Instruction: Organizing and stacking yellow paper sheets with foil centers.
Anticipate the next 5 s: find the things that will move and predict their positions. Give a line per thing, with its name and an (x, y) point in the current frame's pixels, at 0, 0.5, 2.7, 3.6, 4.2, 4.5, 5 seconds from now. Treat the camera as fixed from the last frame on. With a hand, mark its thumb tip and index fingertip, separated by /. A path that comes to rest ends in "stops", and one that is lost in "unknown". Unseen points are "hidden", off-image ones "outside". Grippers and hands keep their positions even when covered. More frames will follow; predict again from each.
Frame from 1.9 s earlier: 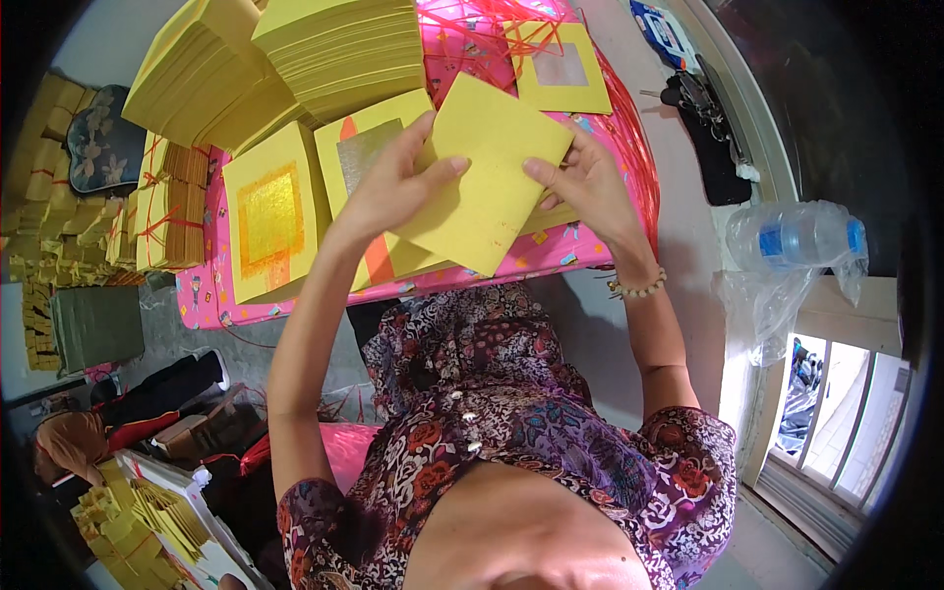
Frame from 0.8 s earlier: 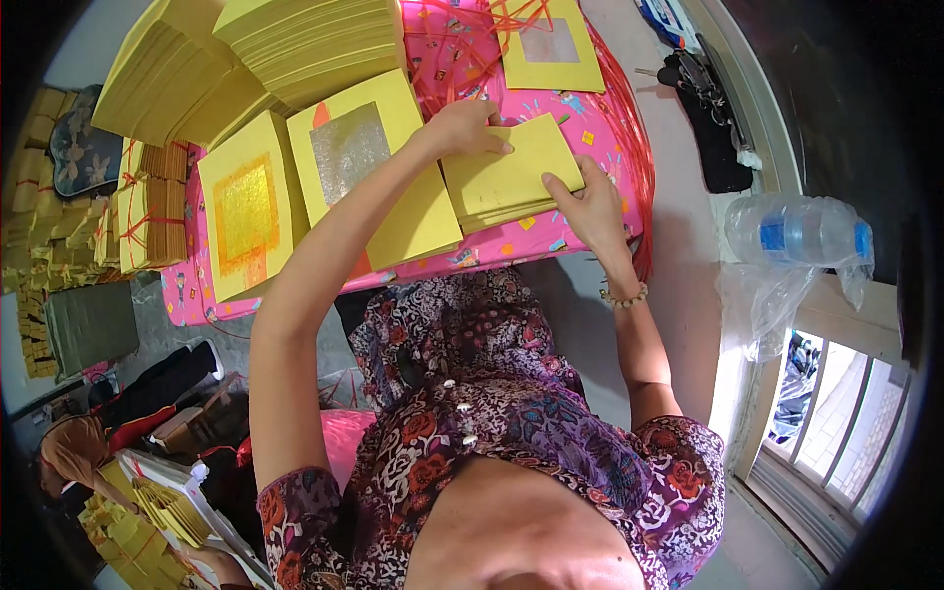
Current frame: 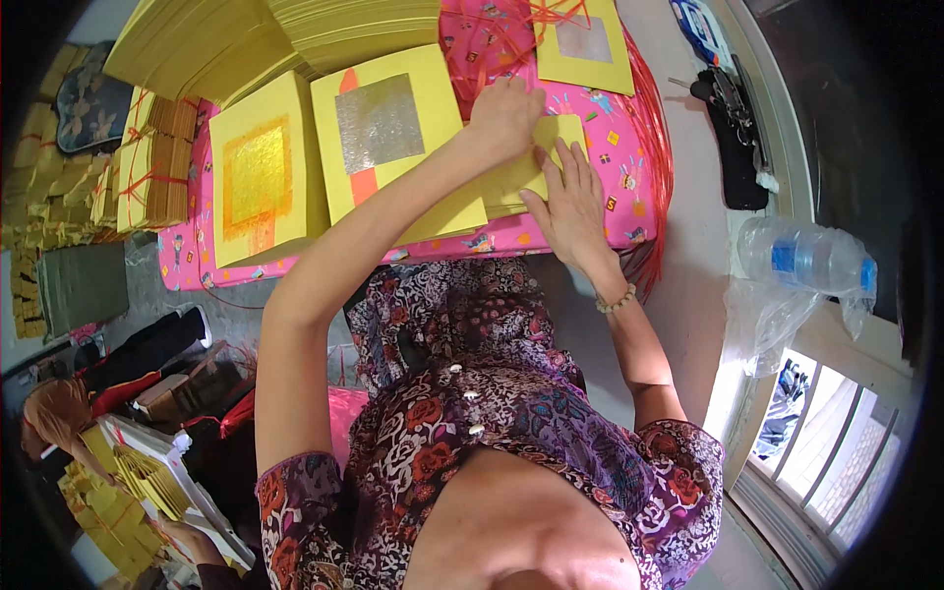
folded yellow paper bundle: (534, 159) (540, 139) stops
batch of yellow sheets with silver foil and orange stripe: (391, 143) (391, 143) (392, 152) (388, 140) (391, 116) (384, 113) (401, 146)
left hand: (529, 135)/(525, 100) (421, 188)/(418, 167) (384, 233)/(369, 229) (405, 231)/(389, 195) (362, 160)/(354, 146) (360, 166)/(351, 148) (358, 236)/(333, 177)
right hand: (527, 191)/(545, 151) (546, 162)/(559, 130) (468, 208)/(473, 203) (464, 178)/(471, 174) (477, 147)/(477, 121) (481, 111)/(458, 111) (473, 132)/(460, 113)

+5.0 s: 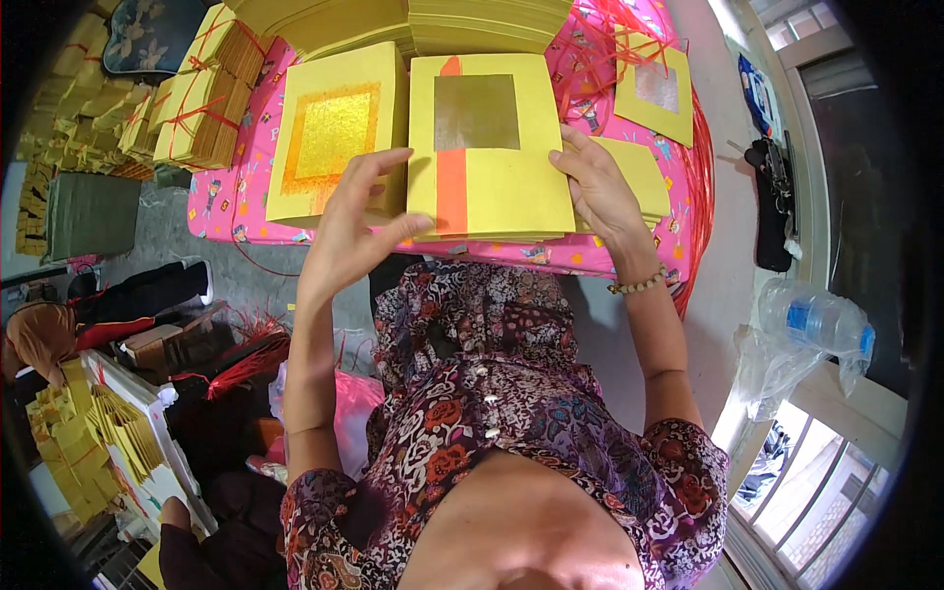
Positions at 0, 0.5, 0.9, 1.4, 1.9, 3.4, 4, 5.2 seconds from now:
batch of yellow sheets with silver foil and orange stripe: (487, 145) (497, 153) (491, 151) (495, 160) (494, 161) (502, 168) hidden (510, 183)
left hand: (424, 221)/(412, 158) (446, 171)/(431, 121) (501, 192)/(490, 162) (504, 209)/(495, 194) (503, 207)/(494, 194) (508, 207)/(504, 194) unknown
right hand: (551, 148)/(539, 127) (562, 155)/(547, 128) (498, 230)/(530, 136) (497, 250)/(529, 153) unknown

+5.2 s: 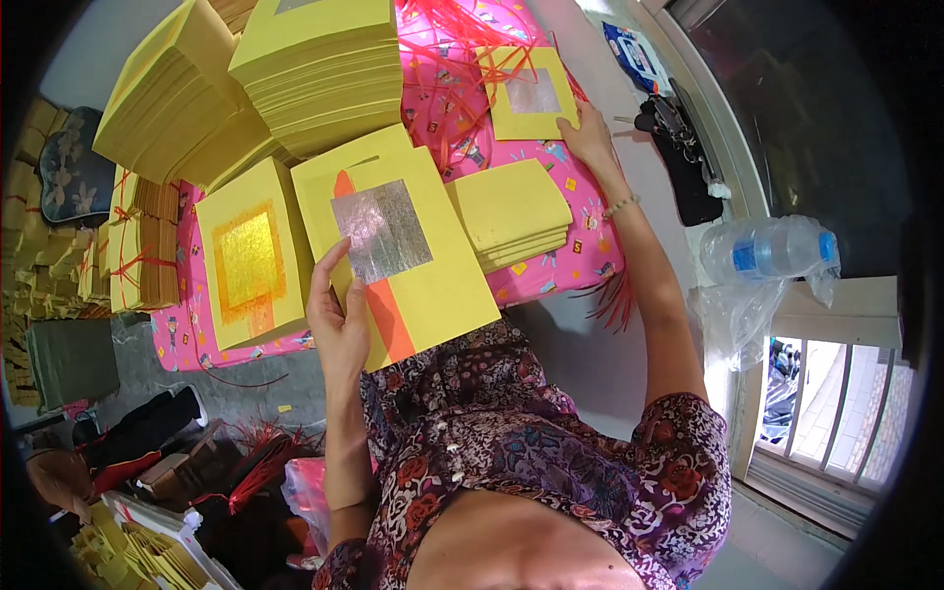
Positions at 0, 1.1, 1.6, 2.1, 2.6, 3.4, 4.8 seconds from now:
batch of yellow sheets with silver foil and orange stripe: (401, 254) (398, 250) (396, 249) (364, 299) (401, 263) (418, 266) (365, 203)
yellow sheet with plain silver foil square: (531, 91) (532, 64) (499, 104) (434, 238) (403, 249) (391, 258) (370, 223)
left hand: (358, 282)/(346, 244) (358, 281)/(353, 247) (357, 274)/(355, 244) (319, 257)/(355, 242) (355, 269)/(343, 238) (353, 270)/(342, 238) (329, 257)/(300, 234)
right hand: (556, 117)/(572, 99) (572, 49)/(572, 43) (585, 113)/(573, 89) (504, 276)/(490, 233) (479, 267)/(465, 235) (425, 260)/(424, 225) (440, 201)/(431, 174)

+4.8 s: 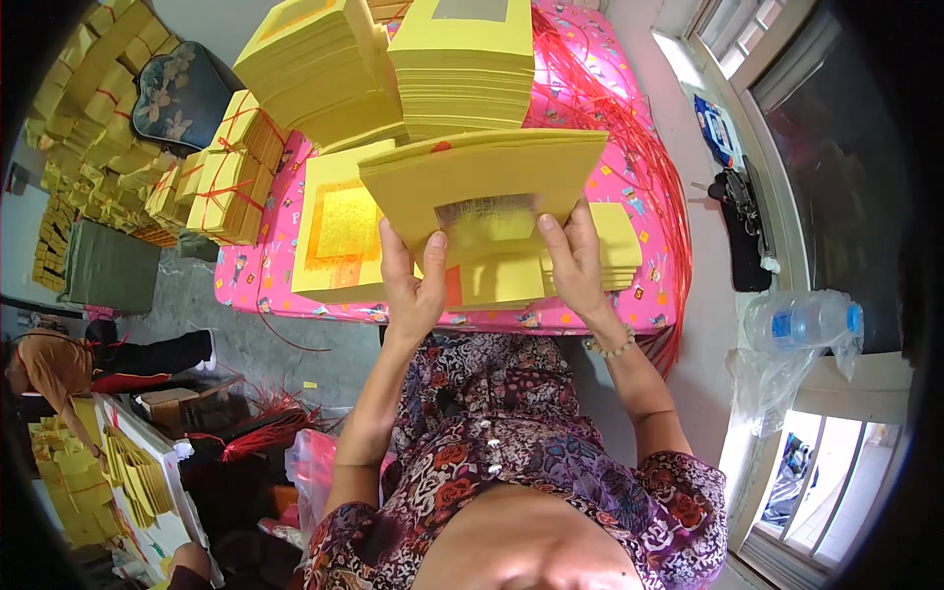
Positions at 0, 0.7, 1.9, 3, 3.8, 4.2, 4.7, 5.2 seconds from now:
batch of yellow sheets with silver foil and orange stripe: (484, 199) (482, 201) (482, 253) (470, 197) (476, 191) (476, 201) (473, 196) (467, 212)
yellow sheet with plain silver foil square: (487, 215) (486, 210) (482, 253) (475, 211) (478, 207) (479, 217) (476, 213) (471, 225)
left hand: (438, 235)/(419, 207) (440, 217)/(431, 190) (436, 254)/(446, 247) (437, 223)/(417, 197) (439, 230)/(422, 209) (426, 233)/(415, 203) (423, 237)/(419, 214) (421, 227)/(418, 211)
right hand: (547, 216)/(543, 192) (547, 192)/(539, 177) (527, 277)/(522, 232) (533, 213)/(529, 199) (536, 214)/(536, 197) (534, 221)/(541, 204) (531, 219)/(533, 200) (533, 218)/(528, 197)

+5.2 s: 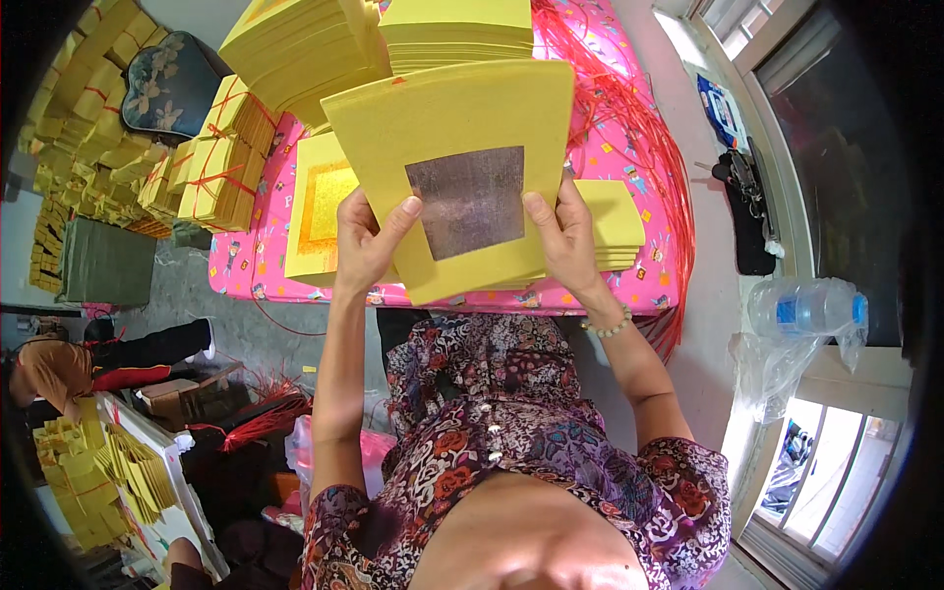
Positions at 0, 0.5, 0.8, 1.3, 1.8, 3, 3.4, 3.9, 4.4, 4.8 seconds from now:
batch of yellow sheets with silver foil and orange stripe: (463, 189) (472, 222) (478, 218) (480, 225) (487, 239) (486, 199) (485, 192) (489, 207) (484, 187) (487, 188)
yellow sheet with plain silver foil square: (468, 202) (472, 222) (474, 209) hidden hidden hidden hidden hidden hidden hidden
left hand: (415, 204)/(411, 189) (426, 217)/(430, 195) (426, 237)/(433, 214) (440, 262)/(439, 227) (459, 261)/(458, 218) (471, 217)/(458, 188) (468, 206)/(455, 180) (472, 219)/(458, 186) (469, 191)/(458, 154) (469, 184)/(458, 147)
right hand: (532, 194)/(527, 173) (543, 246)/(532, 216) (532, 244)/(533, 214) (542, 242)/(532, 224) (541, 253)/(539, 234) (518, 221)/(524, 191) (522, 207)/(515, 189) (511, 227)/(517, 188) (507, 212)/(509, 178) (509, 209)/(510, 179)

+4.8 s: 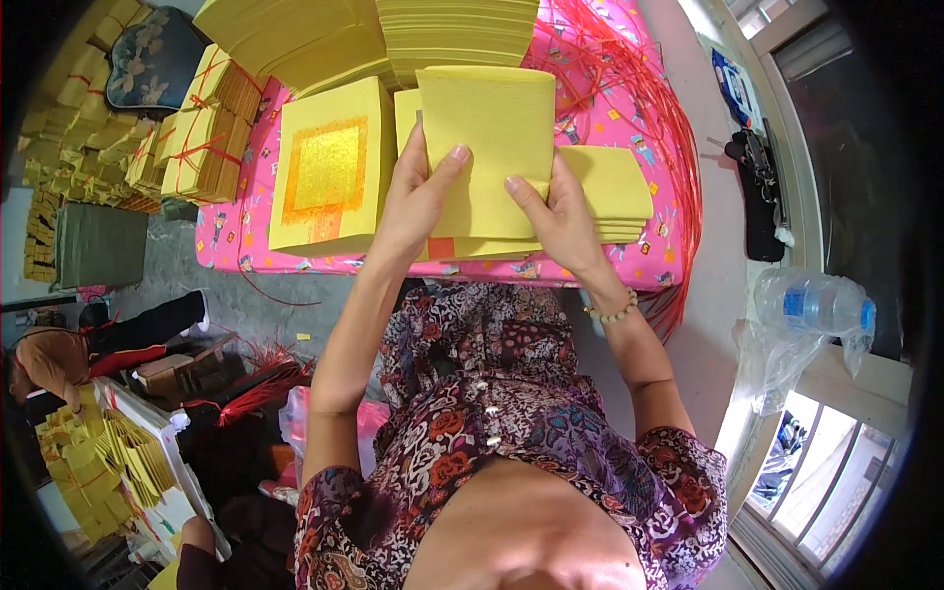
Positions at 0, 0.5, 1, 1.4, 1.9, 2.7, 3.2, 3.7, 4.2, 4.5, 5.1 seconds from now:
batch of yellow sheets with silver foil and orange stripe: (487, 152) (501, 177) (498, 172) (503, 158) (507, 166) (506, 208) (493, 197) (495, 183) (485, 168) (506, 203) (518, 239)
left hand: (467, 148)/(456, 108) (478, 185)/(460, 137) (480, 143)/(472, 112) (488, 128)/(489, 119) (494, 141)/(484, 105) (491, 185)/(482, 140) (473, 170)/(461, 129) (476, 155)/(466, 122) (463, 147)/(452, 120) (488, 174)/(481, 140) (509, 208)/(506, 165)
right hand: (511, 175)/(512, 143) (536, 167)/(535, 134) (538, 140)/(530, 123) (540, 118)/(516, 115) (550, 121)/(530, 108) (567, 153)/(533, 156) (540, 190)/(520, 216) (539, 213)/(524, 237) (538, 230)/(527, 250) (559, 203)/(542, 205) (584, 194)/(571, 205)

